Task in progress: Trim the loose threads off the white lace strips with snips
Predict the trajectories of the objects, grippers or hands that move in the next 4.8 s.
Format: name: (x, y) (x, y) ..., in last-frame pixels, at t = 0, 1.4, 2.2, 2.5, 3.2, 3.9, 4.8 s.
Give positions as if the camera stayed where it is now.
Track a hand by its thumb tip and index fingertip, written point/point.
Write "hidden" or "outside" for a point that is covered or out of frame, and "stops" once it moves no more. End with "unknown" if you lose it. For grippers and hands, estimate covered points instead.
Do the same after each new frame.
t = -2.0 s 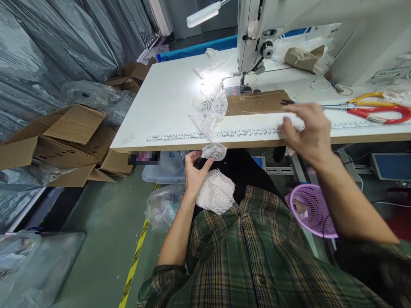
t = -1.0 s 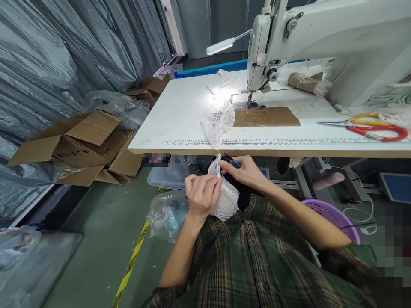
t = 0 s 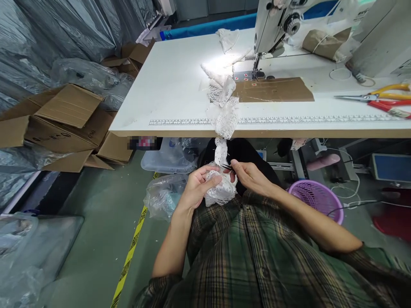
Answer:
blue thread snips: (228, 168) (237, 150) (246, 193) (241, 182) (228, 168) (225, 163) (245, 152)
left hand: (225, 179)/(219, 171) (218, 169)/(217, 172) (231, 184)/(231, 181) (226, 174)/(224, 175) (221, 169)/(221, 172) (223, 170)/(221, 173) (223, 180)/(222, 178)
right hand: (231, 163)/(233, 184) (228, 153)/(228, 150) (234, 197)/(235, 198) (229, 185)/(231, 186) (228, 163)/(224, 175) (222, 166)/(225, 178) (235, 156)/(238, 162)

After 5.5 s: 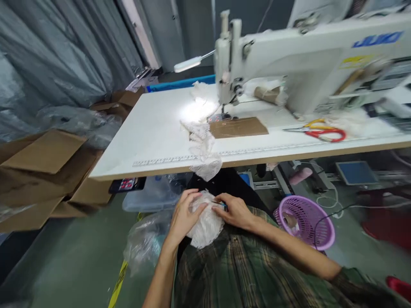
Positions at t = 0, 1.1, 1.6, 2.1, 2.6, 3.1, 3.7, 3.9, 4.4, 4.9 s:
blue thread snips: (220, 204) (223, 198) (216, 196) (219, 198) (215, 195) (213, 197) (211, 198) (220, 187) (213, 178) (234, 216)
chained white lace strip: (202, 137) (193, 148) (194, 145) (194, 149) (199, 140) (197, 141) (197, 141) (197, 140) (197, 138) (208, 141)
right hand: (212, 207)/(214, 204) (206, 208)/(206, 213) (207, 215)/(206, 210) (216, 214)/(215, 209) (216, 193)/(219, 210) (208, 200)/(217, 213) (210, 201)/(218, 213) (212, 191)/(213, 193) (202, 180)/(207, 183) (215, 220)/(220, 219)

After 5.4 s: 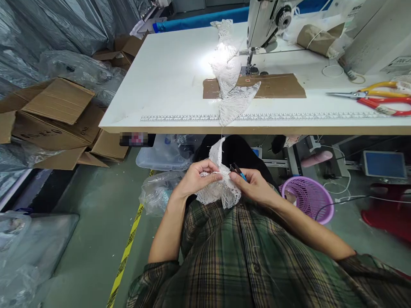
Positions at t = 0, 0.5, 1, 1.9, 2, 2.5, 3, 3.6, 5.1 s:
blue thread snips: (240, 173) (238, 175) (220, 171) (226, 171) (231, 169) (256, 146) (250, 149) (224, 163) (233, 170)
stack of white lace pieces: (215, 188) (215, 186) (212, 185) (212, 184) (213, 184) (212, 180) (212, 180) (213, 185) (210, 186)
white lace piece: (222, 175) (226, 180) (219, 183) (216, 181) (220, 181) (238, 157) (232, 159) (216, 175) (212, 175)
left hand: (226, 179)/(217, 177) (227, 178)/(223, 176) (218, 175)/(220, 176) (214, 167)/(217, 170) (207, 162)/(214, 164) (207, 181)/(210, 171) (208, 180)/(207, 182) (218, 174)/(217, 176) (217, 183)/(214, 172)
right hand: (228, 180)/(235, 188) (225, 181)/(229, 185) (220, 166)/(228, 181) (216, 177)/(221, 179) (221, 176)/(227, 179) (246, 150)/(246, 156) (234, 151)/(237, 153) (218, 170)/(219, 175) (222, 179)/(216, 179)

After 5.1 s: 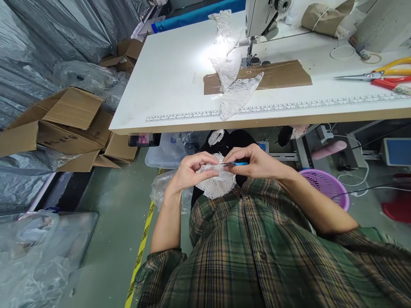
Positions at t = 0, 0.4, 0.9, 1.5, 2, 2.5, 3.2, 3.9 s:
blue thread snips: (236, 163) (242, 167) (243, 156) (242, 154) (239, 155) (257, 151) (333, 39) (350, 50)
white lace piece: (217, 169) (217, 166) (219, 168) (220, 167) (222, 167) (231, 162) (273, 94) (290, 93)
left hand: (221, 176)/(218, 166) (220, 168)/(210, 167) (214, 163)/(208, 163) (218, 165)/(210, 162) (219, 166)/(210, 164) (234, 161)/(231, 152) (249, 98)/(238, 84) (218, 140)/(207, 133)
right hand: (226, 173)/(221, 173) (227, 177)/(223, 175) (226, 164)/(229, 166) (225, 162)/(232, 164) (226, 163)/(232, 164) (240, 158)/(245, 160) (299, 59)/(296, 60) (328, 60)/(325, 54)

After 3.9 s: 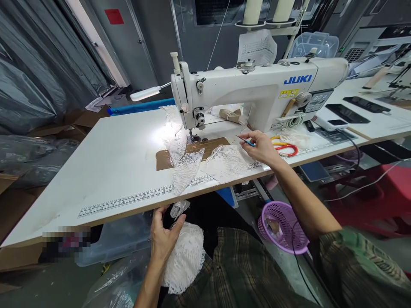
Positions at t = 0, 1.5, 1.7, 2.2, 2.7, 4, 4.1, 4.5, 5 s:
blue thread snips: (248, 142) (257, 135) stops
white lace piece: (228, 162) (224, 162) (234, 157) (242, 150) (245, 150) (217, 169) (218, 169) (220, 168) (245, 156)
white lace piece: hidden hidden (226, 172) (226, 172) (223, 174) (201, 179) (201, 179) (201, 177) (198, 167)
left hand: (179, 215)/(168, 209) (204, 205)/(209, 203) (210, 204)/(214, 203) (215, 199)/(212, 184) (209, 193)/(201, 185) (219, 161)/(213, 157) (219, 165)/(216, 156) (220, 163)/(214, 162) (213, 155)/(205, 156)
right hand: (241, 144)/(239, 139) (231, 161)/(238, 173) (242, 147)/(249, 156) (249, 136)/(250, 138) (253, 141)/(249, 136) (217, 153)/(215, 154) (218, 152)/(215, 153) (218, 154)/(215, 150) (246, 139)/(246, 142)

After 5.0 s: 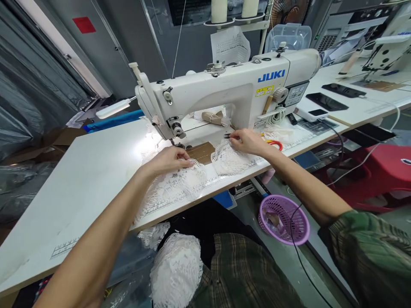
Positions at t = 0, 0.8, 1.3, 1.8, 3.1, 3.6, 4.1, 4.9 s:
blue thread snips: (229, 136) (229, 136) (229, 136) (229, 136) (229, 136) (229, 136) (229, 138) (156, 268)
chained white lace strip: (152, 158) (152, 158) (152, 158) (152, 158) (152, 158) (152, 158) (156, 178) (152, 185)
white lace piece: (232, 159) (238, 158) (227, 169) (227, 168) hidden (216, 165) stops
left hand: (196, 165)/(189, 167) (228, 169)/(217, 150) (213, 184)/(204, 155) (212, 187)/(212, 165) (219, 198)/(205, 180) (191, 239)/(194, 229) (145, 243)/(140, 236) (149, 269)/(155, 267)
right hand: (231, 141)/(231, 145) (229, 125)/(230, 135) (221, 143)/(228, 151) (219, 143)/(227, 151) unknown

